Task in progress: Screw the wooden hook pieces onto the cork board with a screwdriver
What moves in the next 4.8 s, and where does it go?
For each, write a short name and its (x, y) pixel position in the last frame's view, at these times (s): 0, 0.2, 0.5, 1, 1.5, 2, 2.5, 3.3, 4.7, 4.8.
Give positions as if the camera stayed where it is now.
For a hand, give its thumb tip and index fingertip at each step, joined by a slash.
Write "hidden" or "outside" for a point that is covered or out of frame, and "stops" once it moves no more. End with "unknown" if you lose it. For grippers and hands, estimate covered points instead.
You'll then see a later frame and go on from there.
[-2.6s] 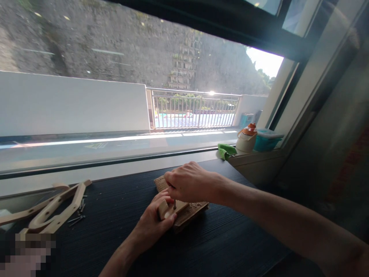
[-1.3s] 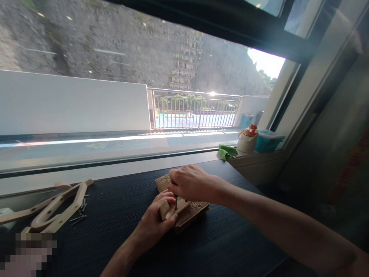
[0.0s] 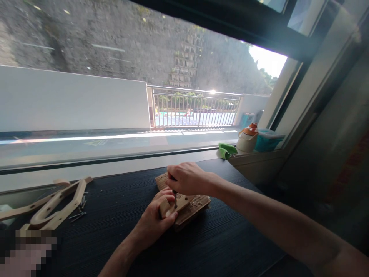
right hand: (167, 182)/(172, 183) (169, 182)/(174, 181) (167, 193)/(169, 191) (168, 186)/(174, 186) (168, 183)/(175, 185) (167, 192)/(169, 192) (168, 187)/(173, 185) (167, 186)/(172, 187) (170, 180)/(176, 182) (170, 182)/(176, 184)

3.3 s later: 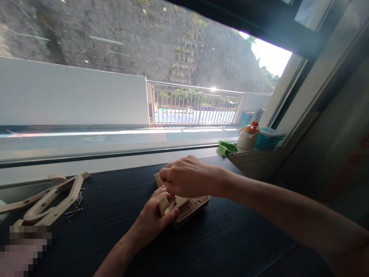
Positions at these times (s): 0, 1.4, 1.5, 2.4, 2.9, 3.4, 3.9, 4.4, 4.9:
cork board: (188, 203) (188, 203) (188, 203) (188, 203) (188, 203) (188, 203) (188, 203) (188, 203) (165, 226)
wooden hook piece: (173, 205) (174, 204) (174, 204) (173, 205) (174, 204) (174, 204) (171, 205) (169, 206) (182, 191)
black-handled screwdriver: (174, 196) (175, 191) (176, 192) (174, 195) (175, 192) (174, 191) (168, 189) (168, 182) (200, 181)
left hand: (177, 209)/(177, 202) (177, 208)/(176, 201) (177, 208)/(176, 201) (177, 208)/(177, 203) (176, 209)/(176, 200) (176, 210)/(177, 201) (177, 209)/(178, 203) (178, 212)/(178, 201) (169, 202)/(161, 188)
right hand: (166, 183)/(171, 184) (168, 178)/(175, 180) (169, 179)/(175, 182) (169, 185)/(173, 188) (167, 178)/(175, 182) (169, 184)/(171, 185) (167, 193)/(166, 191) (164, 178)/(170, 179) (200, 171)/(198, 171)

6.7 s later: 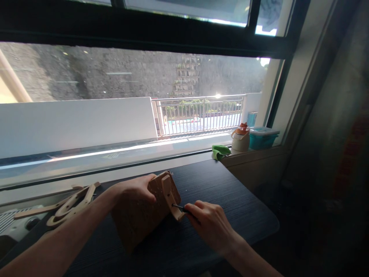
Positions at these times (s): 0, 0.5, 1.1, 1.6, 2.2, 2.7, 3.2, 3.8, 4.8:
cork board: (144, 215) (148, 216) (148, 220) stops
black-handled screwdriver: (184, 209) (185, 207) (186, 209) (189, 212) (194, 207) (187, 210) (194, 208) (192, 213) (190, 214)
left hand: (155, 201)/(160, 185) (162, 201)/(162, 187) stops
right hand: (190, 213)/(186, 212) (192, 213)/(188, 214) (195, 218)/(188, 215) (190, 214)/(187, 213) (190, 210)/(187, 209) (191, 215)/(189, 216) (194, 215)/(190, 202) (199, 219)/(192, 214) (201, 224)/(191, 217)

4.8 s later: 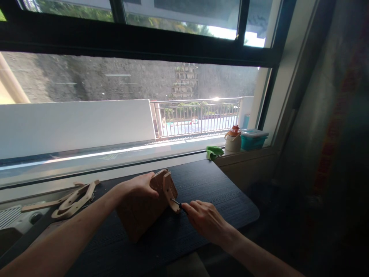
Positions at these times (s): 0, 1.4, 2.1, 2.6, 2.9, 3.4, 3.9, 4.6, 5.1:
black-handled screwdriver: (181, 205) (182, 203) (180, 205) (180, 206) (182, 209) (179, 205) (189, 206) (188, 207) (179, 206)
left hand: (157, 195)/(157, 183) (158, 196)/(158, 184) (158, 198)/(157, 185) (158, 198)/(158, 186) (158, 198)/(158, 187) (158, 198)/(158, 186) (159, 199)/(158, 187) (160, 199)/(158, 189) (166, 197)/(165, 173)
right hand: (190, 213)/(182, 207) (190, 208)/(186, 207) (188, 211)/(183, 209) (186, 212)/(183, 209) (187, 214)/(187, 215) (187, 211)/(185, 212) (185, 204)/(184, 204) (184, 207)/(181, 206) (188, 213)/(183, 211)

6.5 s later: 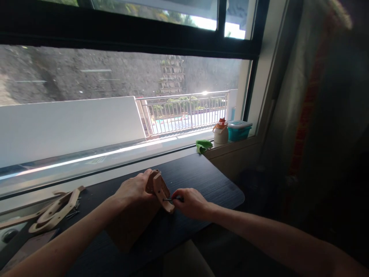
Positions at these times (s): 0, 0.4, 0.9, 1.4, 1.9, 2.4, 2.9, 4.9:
black-handled screwdriver: (175, 199) (170, 200) (174, 201) (171, 200) (170, 204) (173, 204) (175, 203) (166, 204)
right hand: (174, 201)/(172, 199) (177, 207)/(172, 205) (171, 205)/(177, 198) (175, 202)/(176, 203) (179, 207)/(174, 207) (177, 209)/(176, 206) (174, 207)/(172, 203) (170, 215)/(168, 213)

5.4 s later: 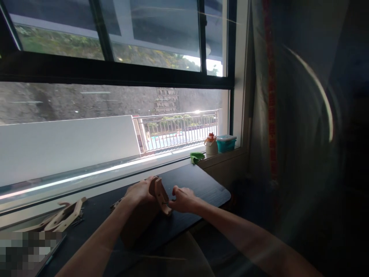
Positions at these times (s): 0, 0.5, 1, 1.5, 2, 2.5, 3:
right hand: (168, 205)/(173, 197) (172, 208)/(172, 208) (173, 205)/(172, 203) (174, 206)/(171, 205) (175, 202)/(176, 200) (174, 208)/(172, 206) (174, 208)/(170, 206)

